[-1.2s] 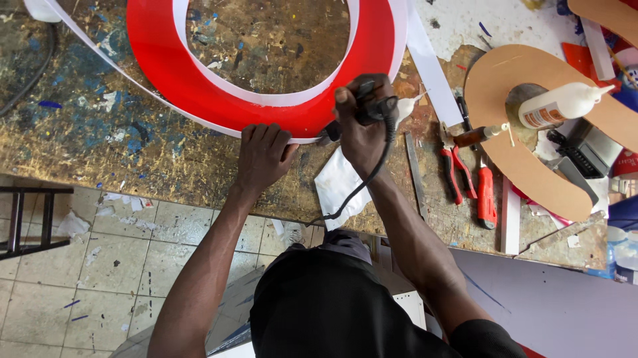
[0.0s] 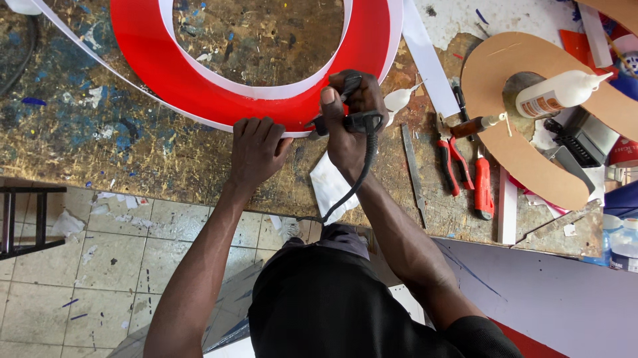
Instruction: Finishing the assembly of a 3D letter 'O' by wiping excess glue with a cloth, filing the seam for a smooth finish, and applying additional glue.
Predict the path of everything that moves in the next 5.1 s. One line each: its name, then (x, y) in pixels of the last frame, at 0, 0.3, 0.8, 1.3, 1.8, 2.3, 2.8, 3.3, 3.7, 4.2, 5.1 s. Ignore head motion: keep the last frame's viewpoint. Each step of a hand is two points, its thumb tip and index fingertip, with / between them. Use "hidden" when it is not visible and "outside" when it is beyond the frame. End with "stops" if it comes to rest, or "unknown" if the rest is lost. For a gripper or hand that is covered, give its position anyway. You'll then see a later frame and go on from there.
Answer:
black corded soldering iron: (348, 115) (346, 107) (371, 98) (377, 88) (383, 93) (377, 74) (377, 74) (375, 77) (373, 85) (377, 95) (366, 105)
left hand: (291, 138)/(281, 135) (288, 134)/(278, 138) (287, 134)/(280, 136) (293, 138)/(283, 135) (294, 139)/(283, 135) (293, 137)/(283, 136) (294, 144)/(285, 135) (316, 135)/(315, 134) (312, 139)/(316, 134) (260, 129)/(247, 125) (271, 132)/(250, 132)
right hand: (330, 87)/(334, 82) (328, 79)/(339, 88) (342, 81)/(347, 51) (357, 61)/(366, 69) (363, 72)/(363, 63) (352, 57)/(360, 65) (353, 54)/(360, 65) (352, 58)/(369, 71) (349, 64)/(359, 72) (357, 72)/(362, 78) (348, 81)/(354, 77)

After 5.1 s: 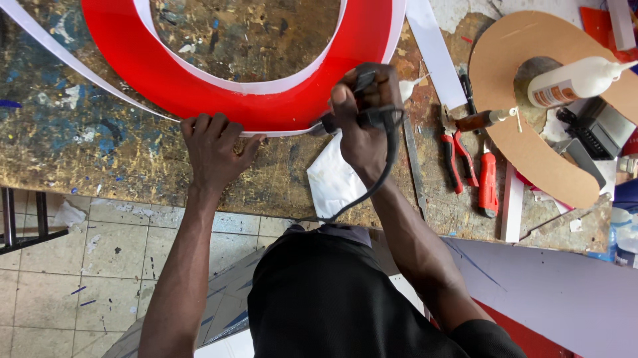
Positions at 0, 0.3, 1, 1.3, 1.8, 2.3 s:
black corded soldering iron: (361, 112) (345, 111) (322, 125) (337, 113) (327, 107) (331, 103)
right hand: (339, 87)/(348, 79) (320, 86)/(330, 80) (286, 110)/(305, 104) (306, 87)/(324, 91) (294, 95)/(302, 88) (294, 83)/(306, 69)

